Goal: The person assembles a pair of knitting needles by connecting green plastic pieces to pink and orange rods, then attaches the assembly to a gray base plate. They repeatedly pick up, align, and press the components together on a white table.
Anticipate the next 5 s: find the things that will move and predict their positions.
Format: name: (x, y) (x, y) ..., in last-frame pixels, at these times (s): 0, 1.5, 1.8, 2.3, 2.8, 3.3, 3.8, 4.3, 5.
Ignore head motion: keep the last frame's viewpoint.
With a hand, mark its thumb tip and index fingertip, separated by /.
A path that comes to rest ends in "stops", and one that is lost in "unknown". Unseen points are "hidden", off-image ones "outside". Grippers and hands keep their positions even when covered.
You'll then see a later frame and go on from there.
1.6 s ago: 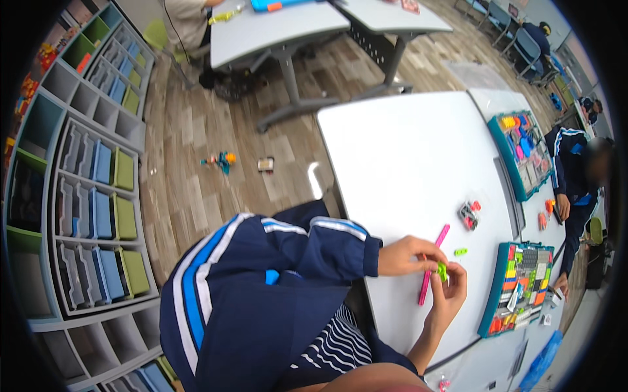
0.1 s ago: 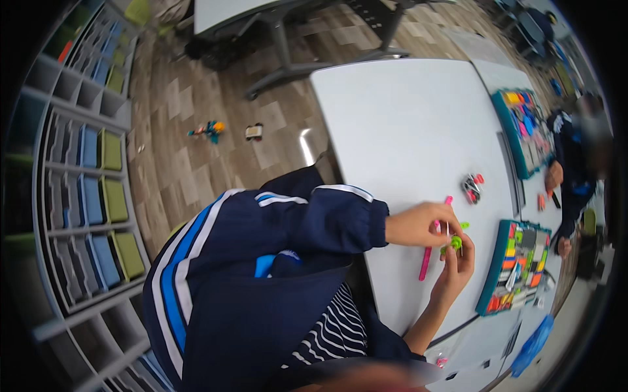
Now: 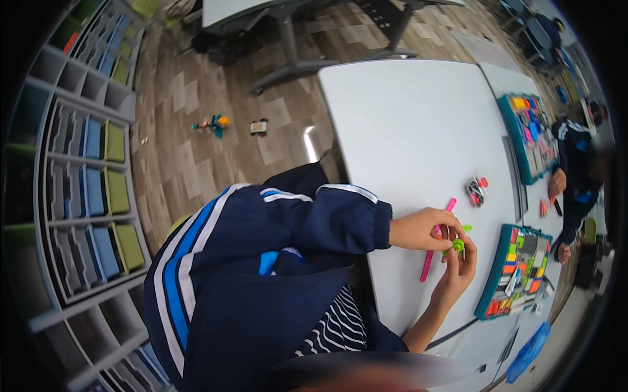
green round disc: (458, 245) (446, 245) stops
small black nut: hidden hidden (459, 238) (448, 232) (446, 231) (444, 234) (445, 236) (438, 224) (430, 209)
left hand: (449, 248)/(463, 242) (438, 245)/(455, 239) (444, 238)/(458, 229) (444, 233)/(450, 229) (441, 235)/(449, 228) (436, 234)/(446, 228) (438, 236)/(449, 230) (433, 238)/(442, 232) (422, 210)/(431, 206)
right hand: (451, 250)/(462, 237) (440, 250)/(454, 243) (445, 250)/(459, 241) (448, 248)/(457, 238) (446, 247)/(458, 232) (436, 243)/(450, 230) (439, 243)/(450, 233) (439, 243)/(449, 234) (444, 248)/(453, 238)

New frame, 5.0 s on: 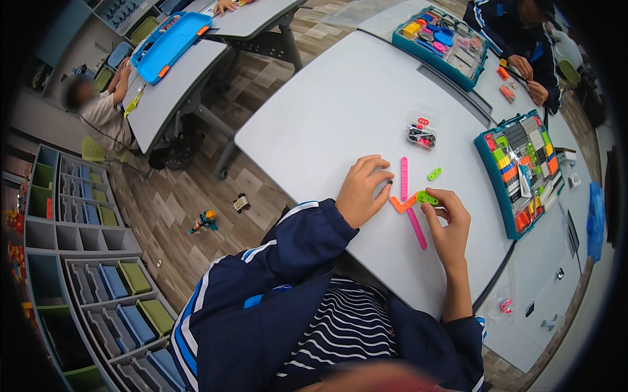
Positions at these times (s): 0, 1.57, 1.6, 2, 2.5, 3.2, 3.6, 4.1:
green round disc: (423, 197) (441, 191) (441, 192) (448, 202) (445, 202) (441, 188) (435, 182) (430, 178)
short green link: (430, 199) (440, 199) (441, 201) (448, 211) (441, 208) (439, 195) (432, 188) (427, 183)
small red piece: hidden hidden hidden hidden hidden (335, 43) (426, 117) hidden
left hand: (387, 186)/(391, 178) (238, 26)/(231, 24) (240, 25)/(232, 23) (243, 21)/(235, 19) (235, 17)/(235, 18) (325, 41)/(329, 37) (423, 116)/(432, 114) (484, 72)/(482, 71)
right hand: (427, 205)/(428, 190) (447, 198)/(450, 193) (448, 200)/(451, 195) (454, 206)/(457, 205) (447, 206)/(452, 203) (444, 194)/(448, 189) (438, 188)/(443, 184) (432, 184)/(437, 180)

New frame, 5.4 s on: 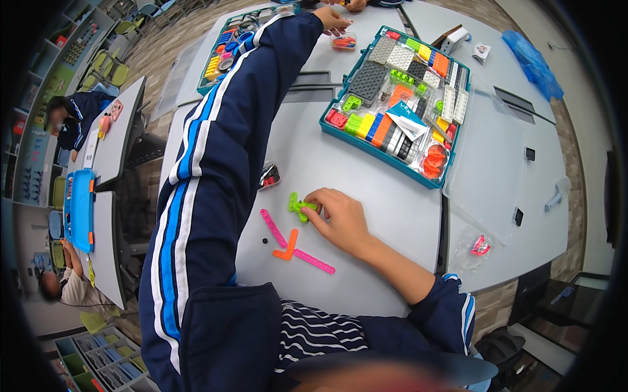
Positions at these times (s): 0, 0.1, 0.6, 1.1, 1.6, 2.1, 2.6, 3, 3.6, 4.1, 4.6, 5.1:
green round disc: (302, 207) (302, 207) (301, 207) (303, 206) (286, 248) (286, 253) (289, 259) (290, 241) (287, 241) (288, 240) (290, 241) (287, 245)
short green link: (302, 215) (302, 215) (303, 215) (306, 215) (292, 248) (288, 252) (290, 259) (292, 242) (298, 236) (303, 231) (308, 227) (308, 227)
short green link: hidden hidden hidden hidden hidden hidden hidden hidden (295, 251) (297, 237) (299, 241) (296, 244)
left hand: (351, 24)/(343, 29) (352, 27)/(343, 30) (342, 24)/(335, 21) (262, 193)/(265, 175) (295, 258)/(290, 238) (293, 261)/(289, 237) (296, 267)/(290, 242) (297, 251)/(297, 230) (284, 244)/(291, 230) (286, 247)/(284, 231) (293, 250)/(291, 234) (290, 253)/(288, 237)
right hand: (306, 211)/(312, 206) (306, 210)/(312, 206) (307, 208)/(311, 200) (308, 211)/(307, 199) (297, 250)/(293, 241) (295, 252)/(289, 246) (296, 260)/(290, 254) (301, 245)/(294, 234) (303, 244)/(303, 242) (307, 236)/(308, 224) (303, 245)/(297, 237) (305, 245)/(299, 241)

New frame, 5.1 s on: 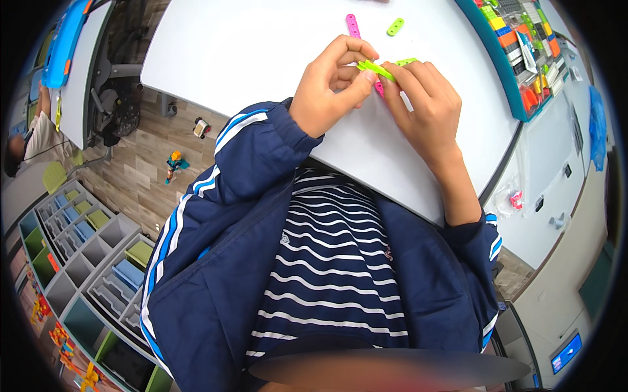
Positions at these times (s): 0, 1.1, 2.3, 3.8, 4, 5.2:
green round disc: (368, 68) (368, 66) (370, 67) (320, 55) (321, 56) (320, 61)
short green link: (383, 73) (389, 72) (381, 62) (445, 47) (434, 46) (432, 47)
silver screw: hidden hidden (376, 62) (424, 59) stops
left hand: (374, 78)/(374, 60) (383, 70)/(380, 89) (362, 52)/(372, 90) (333, 56)/(336, 45) stops
right hand: (387, 81)/(389, 71) (382, 81)/(394, 77) (381, 68)/(393, 71) (442, 58)/(451, 51) (433, 58)/(439, 50) (461, 88)/(465, 78)

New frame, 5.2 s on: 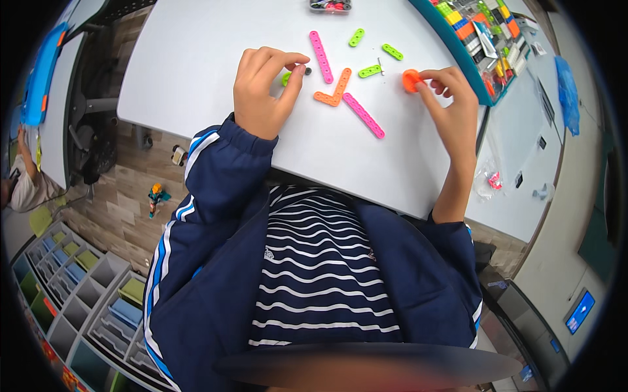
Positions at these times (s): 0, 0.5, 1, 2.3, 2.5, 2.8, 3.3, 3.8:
orange L-shaped piece: (336, 95) (336, 94) (332, 86) (331, 85) (331, 86) (331, 84) (328, 83) (327, 81)
orange wheel: (411, 81) (390, 90) (491, 82) hidden hidden hidden hidden hidden
left hand: (300, 72)/(305, 63) (317, 104)/(319, 90) (309, 99)/(312, 86) stops
right hand: (425, 86)/(427, 76) (402, 92)/(403, 81) (496, 88)/(500, 83) (502, 71)/(505, 71) (502, 72)/(505, 76) (502, 64)/(506, 70) (500, 55)/(504, 71) (476, 41)/(491, 41)

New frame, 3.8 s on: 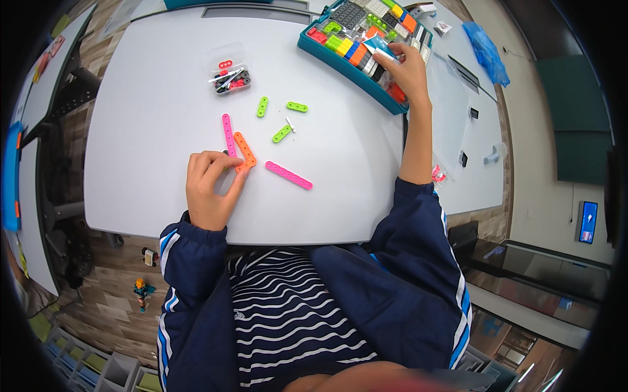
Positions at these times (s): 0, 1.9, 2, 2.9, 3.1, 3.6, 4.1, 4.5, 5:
orange L-shaped piece: (247, 158) (218, 154) (216, 154) (190, 158) (185, 155) stops
long pink strip: (289, 174) (289, 174) (289, 174) (289, 174) (289, 174) (293, 173) (286, 148) (259, 159) (258, 160)
gray perforated base plate: hidden outside outside (221, 176) (220, 178) (238, 173) (238, 182) stops
blue and white packet: (381, 48) (417, 59) (417, 59) hidden hidden hidden hidden hidden hidden
left hand: (241, 173)/(238, 163) (228, 162)/(223, 155) (226, 161)/(220, 154) (211, 158)/(205, 149) (227, 168)/(223, 154) (246, 182)/(252, 168) (244, 177)/(233, 138) (247, 183)/(234, 142) (237, 171)/(236, 160)
right hand: (375, 57)/(390, 48) outside outside (246, 150)/(239, 124) (251, 175)/(234, 141) (301, 164)/(310, 146) (302, 151)/(299, 139) (272, 160)/(266, 151) (279, 162)/(272, 149)

